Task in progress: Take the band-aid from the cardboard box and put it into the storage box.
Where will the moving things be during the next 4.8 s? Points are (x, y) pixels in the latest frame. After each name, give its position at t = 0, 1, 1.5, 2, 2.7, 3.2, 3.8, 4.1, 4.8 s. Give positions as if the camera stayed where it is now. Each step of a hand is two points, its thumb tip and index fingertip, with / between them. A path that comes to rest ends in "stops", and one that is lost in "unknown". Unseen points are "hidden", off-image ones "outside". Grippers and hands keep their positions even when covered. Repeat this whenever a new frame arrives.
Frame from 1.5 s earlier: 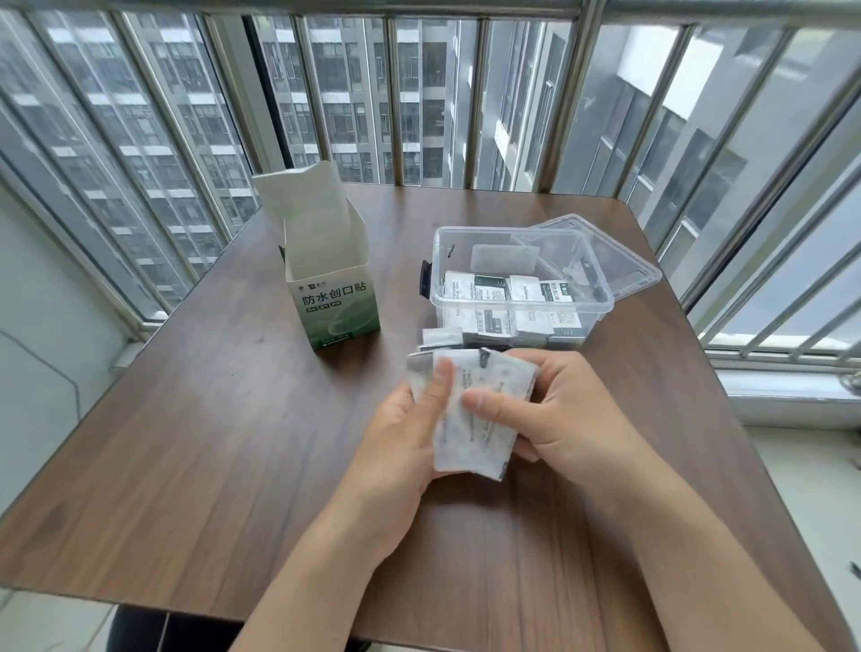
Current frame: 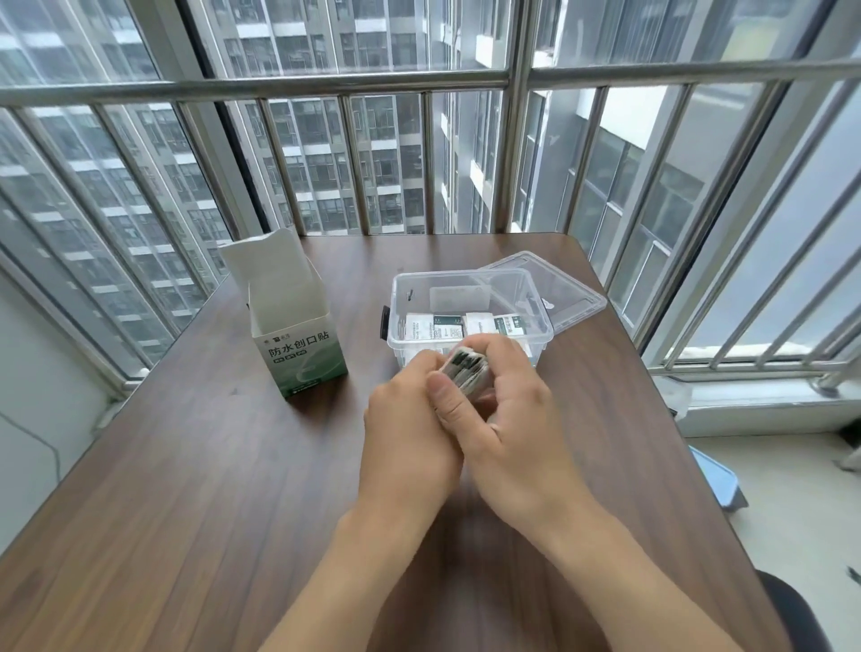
green and white cardboard band-aid box: (295, 329) (295, 329) (295, 329) (295, 329) (295, 329) (295, 329) (290, 313) (277, 320) (303, 327)
stack of white wrapped band-aids: (464, 372) (503, 273) (500, 310) (507, 317) (514, 322) (487, 330) stops
left hand: (470, 391)/(458, 399) (473, 310)/(445, 271) (491, 377)/(475, 335) (491, 380)/(479, 338) (493, 377)/(478, 338) (423, 257)/(412, 239) (308, 374)/(286, 317) (274, 348)/(269, 287) (326, 382)/(303, 315)
right hand: (434, 373)/(447, 356) (507, 268)/(498, 262) (500, 329)/(482, 315) (511, 337)/(494, 310) (503, 309)/(483, 297) (469, 265)/(451, 251) (305, 321)/(304, 316) (292, 341)/(275, 346) (306, 373)/(299, 376)

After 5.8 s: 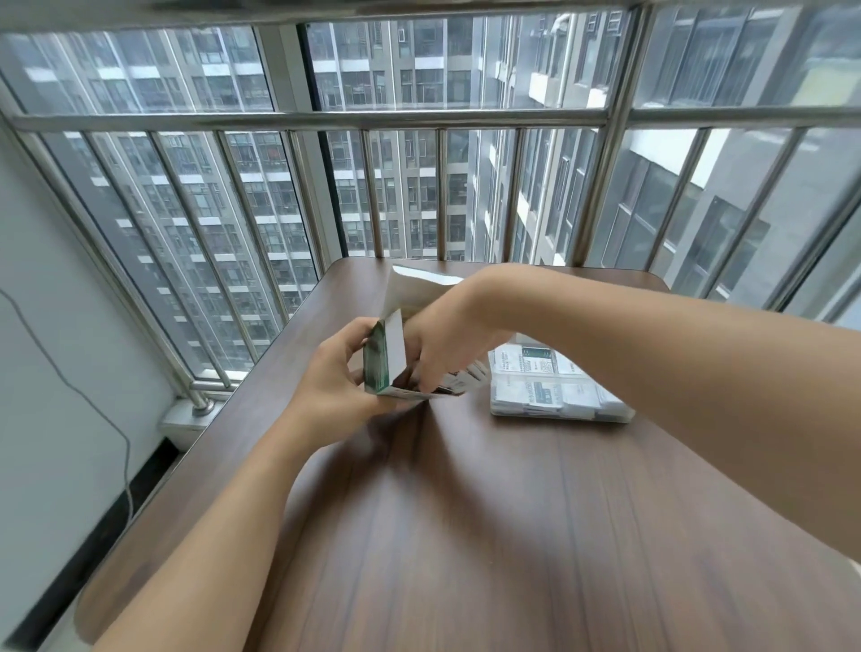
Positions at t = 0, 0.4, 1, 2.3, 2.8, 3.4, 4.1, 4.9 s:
green and white cardboard band-aid box: (401, 347) (402, 345) (401, 338) (392, 331) stops
stack of green and white wrapped band-aids: hidden (431, 364) (424, 351) (447, 340) (476, 432) (455, 443) (464, 447) (445, 453)
left hand: (414, 405)/(400, 341) (413, 408)/(406, 341) (415, 403)/(407, 328) (414, 384)/(390, 331) (384, 345)/(347, 333) (459, 441)/(473, 417) (443, 433)/(466, 415) (446, 442)/(460, 413)
right hand: (431, 389)/(414, 399) (433, 392)/(402, 393) (430, 370)/(403, 378) (459, 336)/(420, 324) (472, 428)/(457, 413) (462, 445)/(456, 422) (495, 419)/(483, 401) (486, 469)/(449, 448)

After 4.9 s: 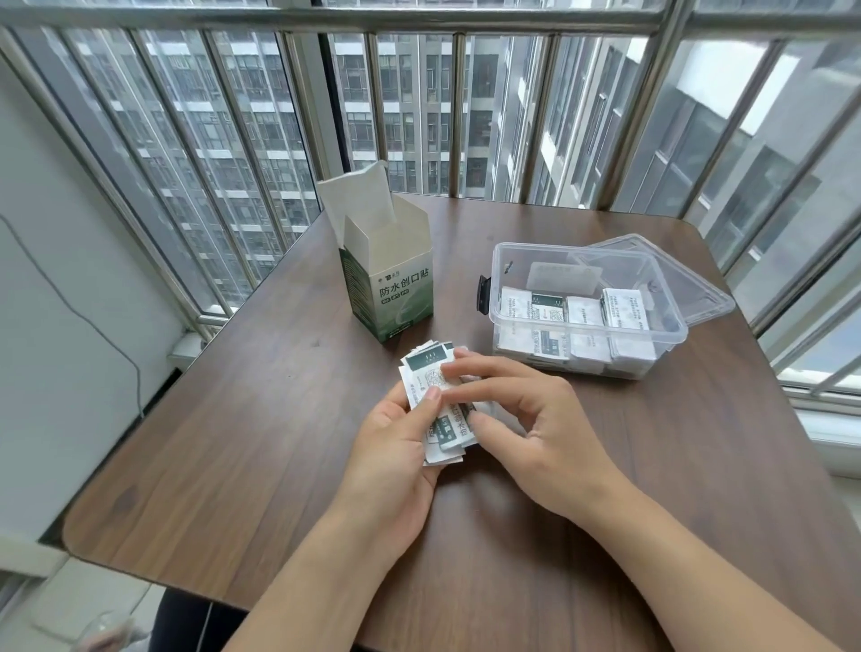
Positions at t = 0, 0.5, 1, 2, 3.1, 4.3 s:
stack of green and white wrapped band-aids: (437, 401) (445, 398) (443, 394) (488, 422) (561, 308) (511, 252)
left hand: (439, 389)/(457, 361) (450, 391)/(456, 363) (455, 391)/(460, 364) (497, 389)/(544, 406) (578, 274)/(622, 298) (525, 238)/(547, 262)
right hand: (479, 420)/(441, 395) (477, 389)/(480, 387) (479, 389)/(494, 399) (431, 475)/(442, 344) (565, 362)/(539, 239) (544, 249)/(524, 223)

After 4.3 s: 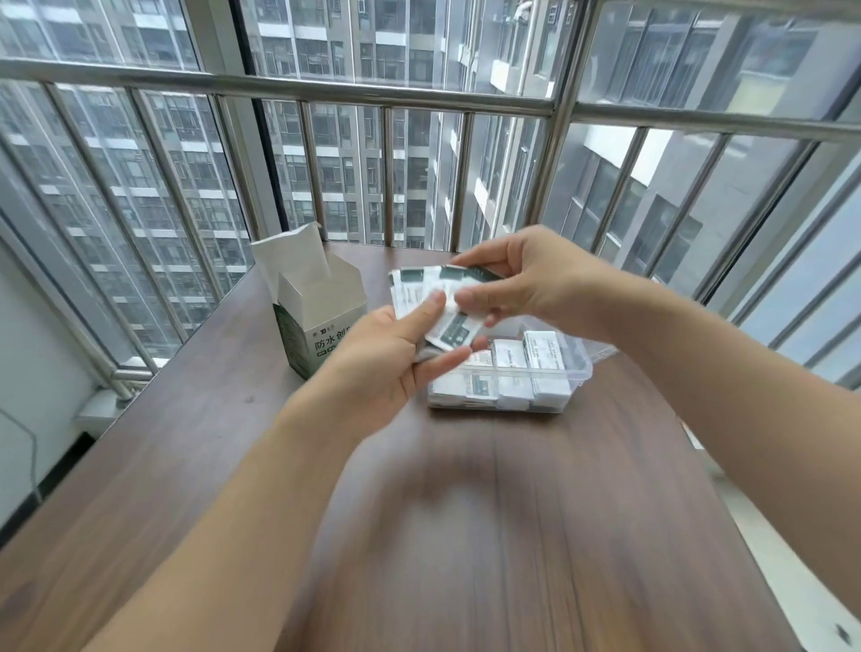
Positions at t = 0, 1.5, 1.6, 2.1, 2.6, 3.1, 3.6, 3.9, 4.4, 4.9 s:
stack of green and white wrapped band-aids: (437, 307) (381, 312) (386, 316) (388, 319) (389, 332) (406, 326) (459, 293) (461, 331) (449, 350) hidden
small bunch of green and white band-aids: hidden (482, 345) (483, 353) (480, 358) (481, 363) (481, 363) (481, 363) (481, 363) (481, 363) hidden
left hand: (448, 294)/(470, 314) (409, 310)/(415, 325) (415, 314)/(421, 330) (419, 320)/(423, 331) (396, 294)/(418, 326) (393, 289)/(444, 320) (390, 250)/(420, 288) (401, 312)/(407, 321) (426, 334)/(424, 327) (517, 337)/(511, 332)
right hand: (466, 303)/(447, 279) (489, 337)/(483, 334) (487, 346)/(474, 339) (484, 361)/(469, 333) (501, 359)/(466, 321) (445, 279)/(431, 278) (479, 282)/(468, 287) (468, 323)/(467, 324) (451, 350)/(449, 323) (549, 366)/(547, 331)

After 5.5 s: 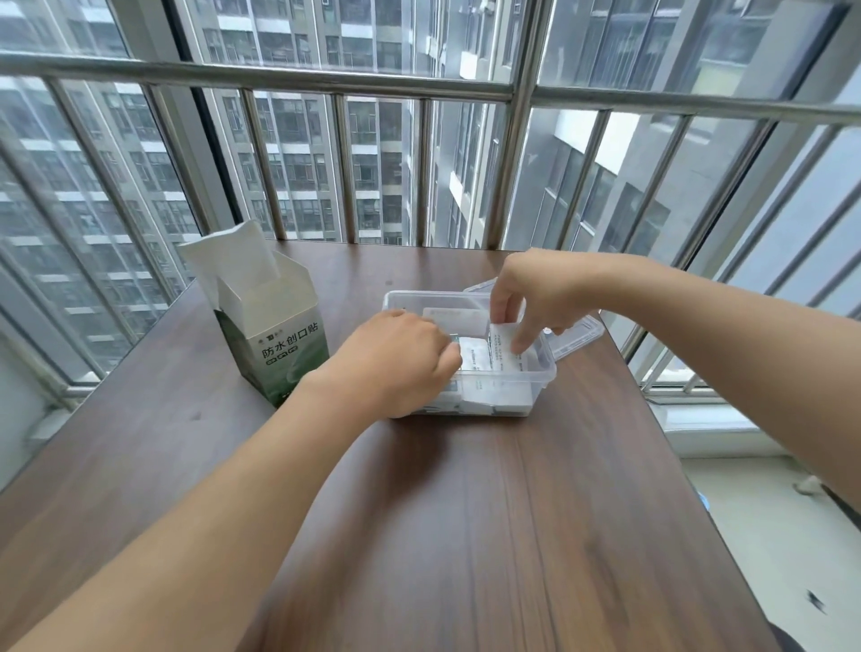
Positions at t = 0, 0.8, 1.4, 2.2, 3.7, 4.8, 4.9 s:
stack of white wrapped band-aids: (507, 348) (511, 344) (482, 330) (484, 351) (512, 355) stops
left hand: (450, 337)/(420, 366) (488, 350)/(480, 372) (450, 301)/(440, 348) (461, 344)/(456, 367) (472, 351)/(459, 377) (486, 351)/(453, 382) (485, 350)/(454, 382)
right hand: (517, 351)/(502, 325) (508, 339)/(502, 328) (491, 318)/(473, 308) (483, 341)/(471, 328) (507, 348)/(486, 322) (500, 374)/(490, 328) (502, 369)/(490, 328)

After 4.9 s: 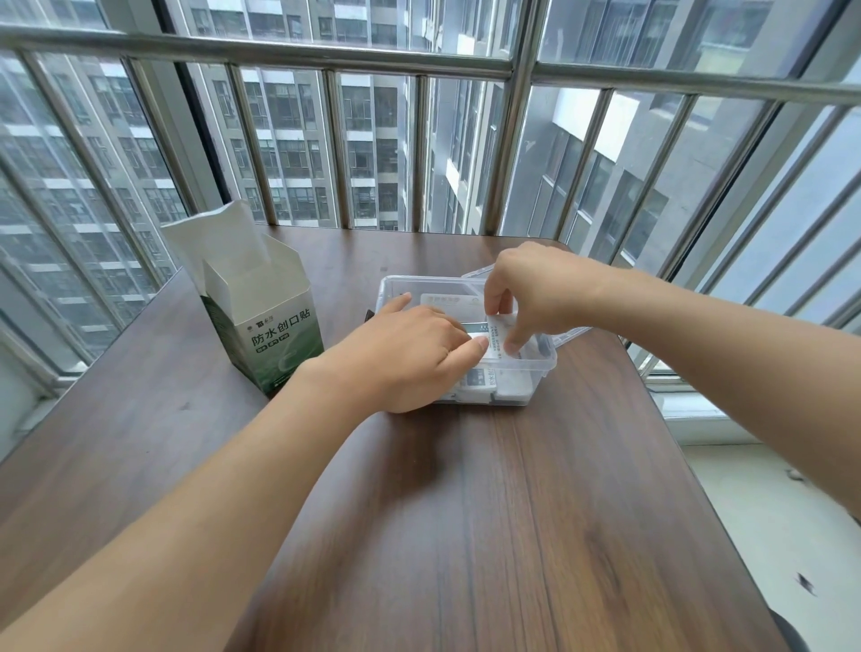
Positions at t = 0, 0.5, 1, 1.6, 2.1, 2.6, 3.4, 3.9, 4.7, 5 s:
stack of white wrapped band-aids: (507, 339) (515, 332) (488, 274) (442, 306) (432, 295) (402, 278) (404, 281) (417, 290) stops
wrapped band-aid: hidden hidden hidden hidden hidden (464, 262) (504, 356) (505, 354) (500, 342) (505, 349)
left hand: (484, 338)/(451, 370) (482, 336)/(452, 364) (471, 268)/(467, 267) (451, 301)/(447, 303) (443, 289)/(443, 283) (408, 277)/(400, 264) (412, 280)/(403, 268) (422, 291)/(408, 274) (427, 290)/(412, 272) (426, 292)/(416, 276)
right hand: (501, 357)/(489, 315) (508, 320)/(516, 309) (495, 234)/(489, 215) (452, 294)/(442, 267) (449, 273)/(440, 251) (481, 249)/(481, 227) (493, 353)/(491, 351) (515, 352)/(488, 352) (498, 361)/(476, 313) (505, 348)/(482, 312)

